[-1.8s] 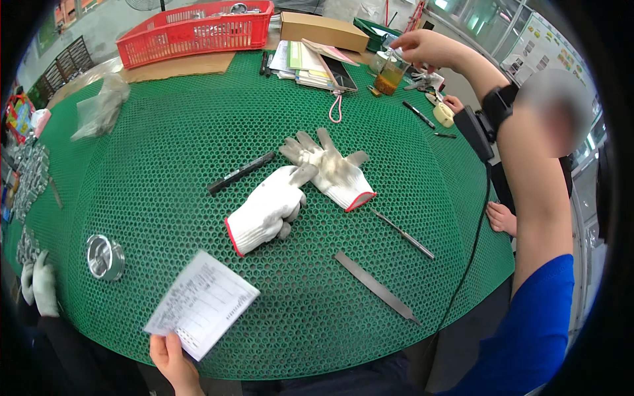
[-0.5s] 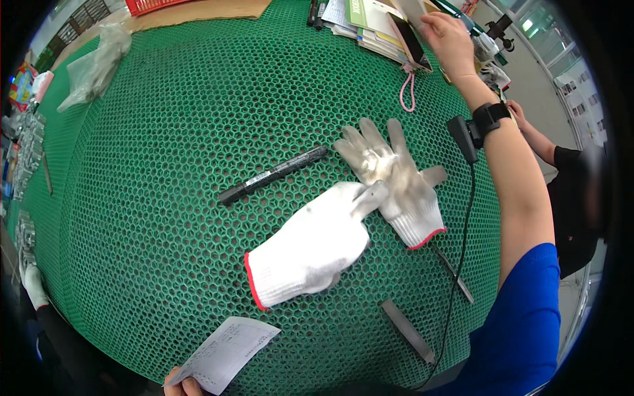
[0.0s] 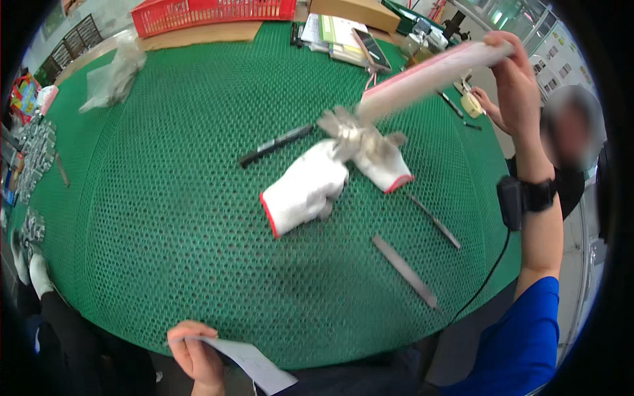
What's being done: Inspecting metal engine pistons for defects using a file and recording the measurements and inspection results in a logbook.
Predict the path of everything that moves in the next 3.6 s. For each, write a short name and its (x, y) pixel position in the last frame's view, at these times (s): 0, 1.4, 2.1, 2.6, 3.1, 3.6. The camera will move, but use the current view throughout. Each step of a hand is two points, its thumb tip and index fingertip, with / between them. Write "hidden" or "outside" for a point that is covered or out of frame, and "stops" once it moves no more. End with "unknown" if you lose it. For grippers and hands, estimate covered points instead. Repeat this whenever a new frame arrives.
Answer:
white printed paper form: (248, 360) (232, 299) (263, 316) (270, 321) (325, 312) (380, 342)
pink-covered logbook: (431, 77) (358, 302) stops
slim black pen: (473, 126) (473, 126) (473, 126) (483, 169) (488, 255) (431, 322)
left hand: (190, 333)/(194, 330) (188, 314)/(188, 297) (245, 325)/(240, 315) (247, 327)/(249, 332) (278, 323)/(277, 312) (337, 355)/(327, 335)
right hand: (502, 56)/(493, 40) (507, 183)/(499, 173) (469, 128)/(470, 116) (476, 135)/(471, 133) (487, 268)/(483, 253) (409, 337)/(414, 303)

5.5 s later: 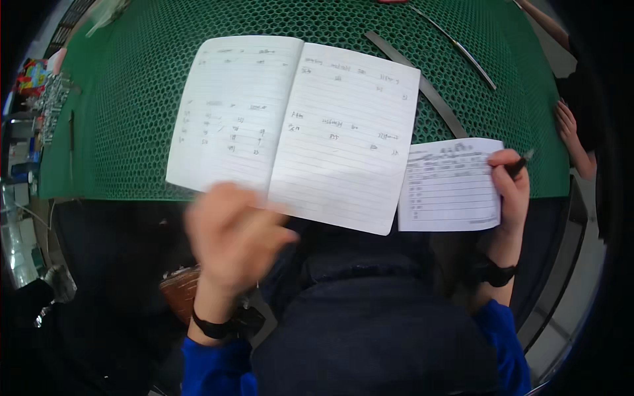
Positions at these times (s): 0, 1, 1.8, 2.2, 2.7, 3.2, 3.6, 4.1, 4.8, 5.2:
white printed paper form: (451, 185) (395, 194) (302, 171) (286, 168) (285, 176) (289, 181) (284, 181) (290, 180) stops
pink-covered logbook: (287, 131) (287, 131) (324, 125) (331, 130) (351, 143) (356, 139) stops
slim black pen: (517, 166) (468, 190) (460, 196) (459, 206) (474, 202) (450, 190) (458, 175) (447, 181) stops
left hand: (290, 231)/(272, 203) (350, 239)/(330, 166) (308, 223)/(325, 200) (299, 221)/(316, 194) (341, 245)/(341, 200) (357, 247)/(365, 199) (358, 241)/(367, 195) (358, 238)/(369, 192) stops
right hand: (493, 169)/(489, 160) (441, 195)/(432, 177) (439, 207)/(437, 162) (431, 218)/(430, 180) (472, 208)/(456, 178) (416, 180)/(396, 145) (398, 176)/(395, 160) (387, 173)/(389, 159) (387, 175)/(388, 165) (388, 177)/(389, 166)

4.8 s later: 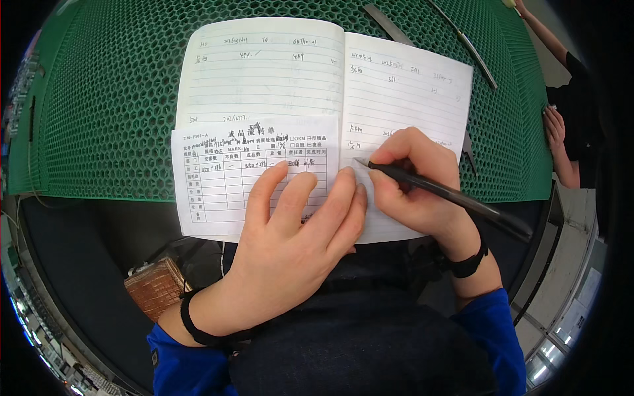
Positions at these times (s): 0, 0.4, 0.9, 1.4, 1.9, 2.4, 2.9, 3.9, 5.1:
slim black pen: (447, 193) (448, 192) (451, 190) (447, 191) (453, 192) (458, 195) (478, 204) (473, 180) (476, 193)
right hand: (376, 175)/(380, 164) (377, 178)/(380, 165) (377, 175)/(383, 164) (377, 171)/(381, 161) (385, 172)/(390, 161) (386, 170)/(397, 164) (432, 188)/(439, 176) (420, 170)/(425, 155) (408, 169)/(419, 162)

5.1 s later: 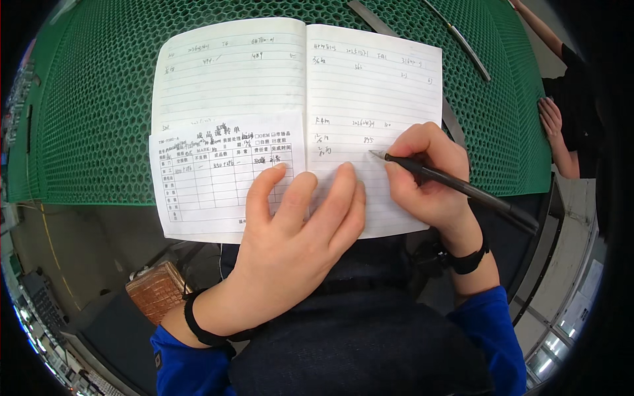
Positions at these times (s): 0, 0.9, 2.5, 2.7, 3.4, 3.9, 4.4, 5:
pink-covered logbook: (305, 126) (305, 126) (305, 126) (305, 126) (305, 126) (305, 126) (286, 130) (279, 129)
slim black pen: (459, 185) (441, 177) (468, 188) (468, 188) (472, 187) (473, 193) (487, 198) (483, 193)
left hand: (332, 224)/(346, 194) (311, 225)/(330, 192) (303, 232)/(336, 190) (302, 234)/(338, 191) (301, 237)/(335, 191) (299, 237)/(335, 191) (321, 246)/(349, 199) (329, 240)/(376, 197)
right hand: (386, 164)/(396, 155) (371, 160)/(377, 154) (409, 167)/(418, 161) (409, 166)/(416, 160) (410, 168)/(418, 160) (411, 170)/(420, 163) (434, 172)/(442, 165) (429, 171)/(436, 162)

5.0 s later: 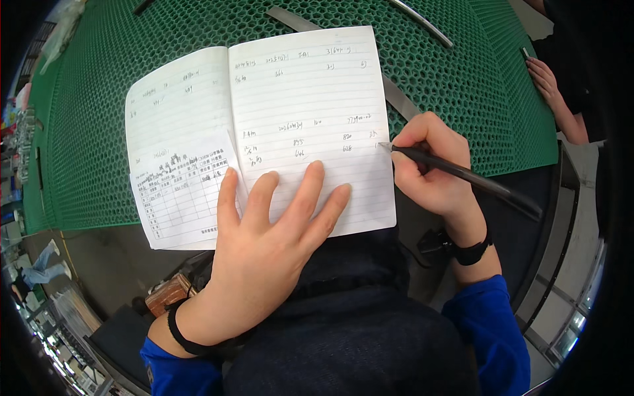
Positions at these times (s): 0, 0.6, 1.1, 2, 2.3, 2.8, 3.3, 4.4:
white printed paper form: (182, 191) (188, 189) (228, 158) (192, 180) (200, 174) (269, 155) (277, 159) (263, 168)
pink-covered logbook: (242, 141) (243, 142) (223, 143) stops
slim black pen: (466, 175) (431, 185) (414, 165) (474, 150) (458, 177) (371, 189) (390, 164) (372, 176)
left hand: (302, 241)/(338, 194) (263, 270)/(231, 224) (300, 257)/(271, 198) (265, 260)/(236, 210) (279, 258)/(248, 212) (303, 249)/(302, 196) (311, 254)/(312, 198) (299, 247)/(286, 193)
right hand: (398, 159)/(403, 148) (405, 143)/(393, 115) (379, 119)/(363, 92) (414, 135)/(416, 112) (399, 152)/(400, 133) (313, 179)/(297, 157) (315, 158)/(312, 140) (295, 173)/(294, 158)

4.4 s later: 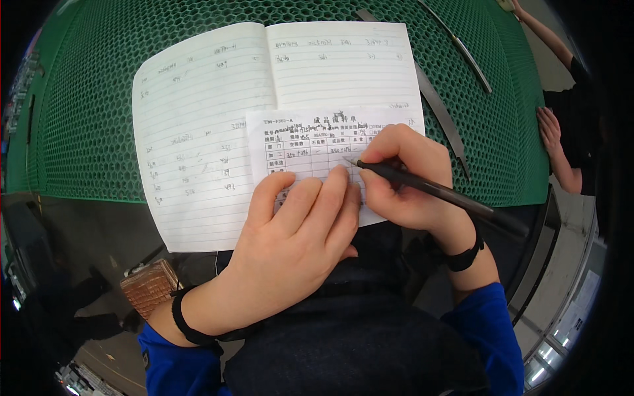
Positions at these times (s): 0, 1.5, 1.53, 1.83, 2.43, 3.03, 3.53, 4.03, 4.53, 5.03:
white printed paper form: (322, 163) (327, 164) (327, 164) (334, 164) stops
slim black pen: (443, 194) (448, 189) (449, 189) (459, 204) (419, 189) (416, 189) (423, 186) (426, 184) (459, 178) (438, 183)
left hand: (343, 252)/(348, 194) (345, 253)/(354, 195) (346, 254)/(355, 194) (347, 256)/(351, 199) (332, 252)/(324, 200) (342, 251)/(321, 196) (332, 253)/(324, 198) stops
right hand: (364, 177)/(371, 161) (372, 173)/(377, 159) (371, 173)/(376, 160) (381, 171)/(389, 155) (341, 175)/(341, 158) (338, 175)/(341, 158) (341, 173)/(343, 158) (345, 169)/(349, 157) (374, 160)/(384, 150) (360, 173)/(365, 159)

